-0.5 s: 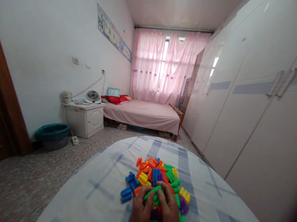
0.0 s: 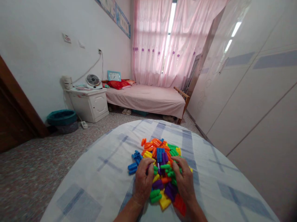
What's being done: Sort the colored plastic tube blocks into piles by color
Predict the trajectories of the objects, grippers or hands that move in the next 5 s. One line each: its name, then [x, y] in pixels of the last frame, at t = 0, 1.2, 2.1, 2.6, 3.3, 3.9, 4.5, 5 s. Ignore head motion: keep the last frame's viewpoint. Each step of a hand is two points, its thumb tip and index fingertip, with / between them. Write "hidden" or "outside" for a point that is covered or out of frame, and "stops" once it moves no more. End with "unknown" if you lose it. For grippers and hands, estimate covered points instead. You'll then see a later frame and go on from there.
pile of colored tube blocks: [160, 168] [160, 168] [160, 168] [160, 172] [160, 174] [158, 172] stops
left hand: [152, 165]/[156, 164] [148, 162]/[152, 162] [149, 162]/[153, 162] [145, 160]/[148, 157] [155, 155]/[157, 149] [151, 216]/[150, 173] [148, 136]/[149, 135] [153, 142]/[156, 144]
right hand: [175, 163]/[172, 159] [184, 165]/[184, 159] [180, 162]/[180, 156] [175, 158]/[172, 152] [165, 153]/[162, 150] [166, 201]/[176, 176] [167, 141]/[168, 137] [174, 147]/[171, 144]

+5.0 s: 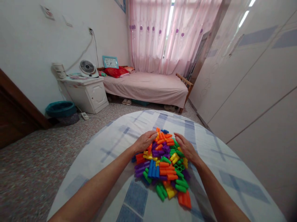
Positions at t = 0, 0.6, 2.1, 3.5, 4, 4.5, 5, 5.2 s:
orange tube block: [140, 158] hidden [117, 151] [119, 154] stops
orange tube block: hidden [148, 146] [148, 146] [148, 146] [148, 143] [138, 138] [125, 139] [126, 141]
left hand: [156, 134]/[159, 135] [140, 161]/[142, 156] [119, 152]/[117, 147] [140, 161]/[144, 159] [152, 147]/[148, 147] [136, 143]/[136, 143] [122, 142]/[123, 139] [127, 142]/[127, 136]
right hand: [177, 138]/[174, 135] [193, 167]/[187, 158] [192, 163]/[189, 158] stops

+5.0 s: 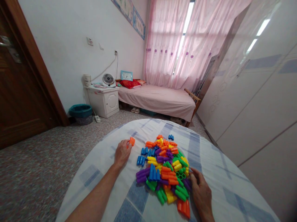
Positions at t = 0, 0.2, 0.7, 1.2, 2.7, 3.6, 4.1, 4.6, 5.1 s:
orange tube block: [149, 144] [149, 144] [151, 144] [136, 138] hidden hidden hidden hidden hidden
orange tube block: hidden hidden hidden [154, 144] [138, 138] [134, 141] hidden hidden hidden
yellow tube block: [152, 161] [152, 161] [152, 161] [152, 161] [152, 161] [153, 161] [146, 150] [122, 142] [123, 142]
left hand: [130, 144]/[131, 141] [134, 144]/[134, 139] [150, 146]/[151, 142] [138, 140]/[137, 134] [136, 139]/[138, 136] [149, 163]/[153, 158] [142, 152]/[143, 147] [121, 144]/[120, 141] [149, 159]/[150, 148]

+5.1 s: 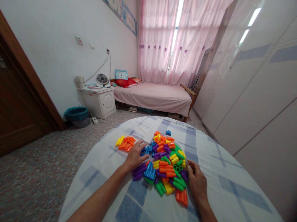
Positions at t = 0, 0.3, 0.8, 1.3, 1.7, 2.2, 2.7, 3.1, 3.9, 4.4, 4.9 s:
bunch of blue tube blocks: [146, 150] [150, 150] [147, 144] [177, 143] [189, 151] stops
blue tube block: hidden hidden hidden hidden hidden [155, 148] [156, 148] [155, 151] [155, 146] [184, 172] [184, 172]
left hand: [148, 155]/[148, 144] [149, 154]/[152, 147] [146, 147]/[146, 146] [176, 146]/[176, 145] [160, 151]/[162, 147] [154, 157]/[157, 142] [155, 156]/[159, 146] [157, 155]/[157, 148] [153, 151]/[155, 146] [173, 148]/[174, 143] [168, 137]/[165, 136]

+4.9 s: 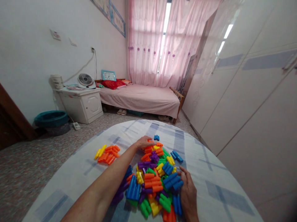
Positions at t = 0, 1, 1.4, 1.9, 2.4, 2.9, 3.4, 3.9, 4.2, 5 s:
orange tube block: [110, 160] [110, 160] [110, 160] [110, 160] [110, 160] [110, 160] [110, 160] [110, 160] [110, 156] [117, 154]
yellow tube block: [100, 152] [100, 152] [100, 152] [100, 152] [100, 152] [100, 152] [100, 152] [100, 152] [105, 146] [118, 141]
blue tube block: [129, 171] [129, 171] [127, 170] [129, 173] [147, 161] [164, 173] stops
yellow tube block: hidden [135, 158] [135, 158] [135, 158] [135, 158] [134, 159] [128, 158] [86, 192] [88, 184] [88, 184]
left hand: [156, 143]/[153, 142] [122, 168]/[125, 164] [127, 175]/[129, 165] [130, 178]/[133, 170] [146, 168]/[147, 157] [134, 157]/[134, 152] [132, 157]/[134, 151] [106, 170]/[106, 159] [114, 160]/[108, 145] [116, 157]/[112, 147]

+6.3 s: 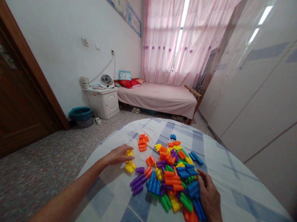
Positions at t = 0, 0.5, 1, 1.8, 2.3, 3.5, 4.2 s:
yellow tube block: [158, 147] [159, 147] [155, 147] [132, 159] hidden [128, 154] [128, 154]
orange tube block: hidden hidden hidden [162, 150] [162, 150] [162, 150] [154, 139]
left hand: [133, 155]/[133, 149] [157, 149]/[162, 146] [154, 151]/[157, 144] [130, 170]/[134, 156] [143, 161]/[148, 155] [153, 144]/[155, 141] [153, 140]/[153, 138]

